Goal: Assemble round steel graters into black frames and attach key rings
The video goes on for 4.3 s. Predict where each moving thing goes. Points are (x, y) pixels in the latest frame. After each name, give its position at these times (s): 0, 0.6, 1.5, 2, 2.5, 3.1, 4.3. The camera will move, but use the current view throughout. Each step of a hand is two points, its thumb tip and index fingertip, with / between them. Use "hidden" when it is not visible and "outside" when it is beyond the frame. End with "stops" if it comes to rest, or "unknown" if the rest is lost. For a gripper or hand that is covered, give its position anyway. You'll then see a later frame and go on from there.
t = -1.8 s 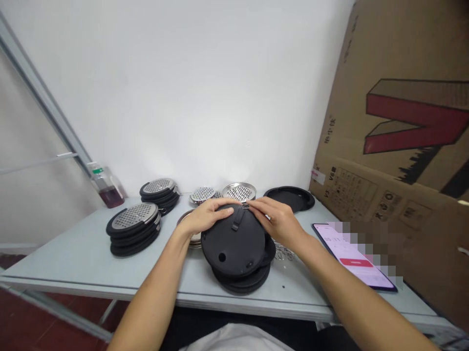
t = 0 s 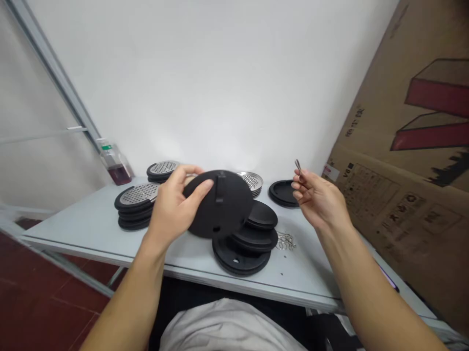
round black frame: (218, 204) (256, 214) (250, 218) (250, 218) (250, 218) (250, 218) (296, 188)
small metal key ring clip: (298, 168) (252, 198) (255, 196) (245, 203) (244, 200) hidden hidden
left hand: (214, 183)/(205, 178) (255, 205)/(257, 196) (256, 207)/(253, 197) (244, 204)/(243, 197) (247, 211)/(248, 204) (296, 244)/(295, 248) (278, 187)/(273, 182)
right hand: (297, 169)/(294, 173) (257, 198)/(254, 202) (256, 200)/(253, 199) (250, 207)/(246, 201) (252, 206)/(242, 201) (302, 222)/(297, 226) (337, 180)/(331, 184)

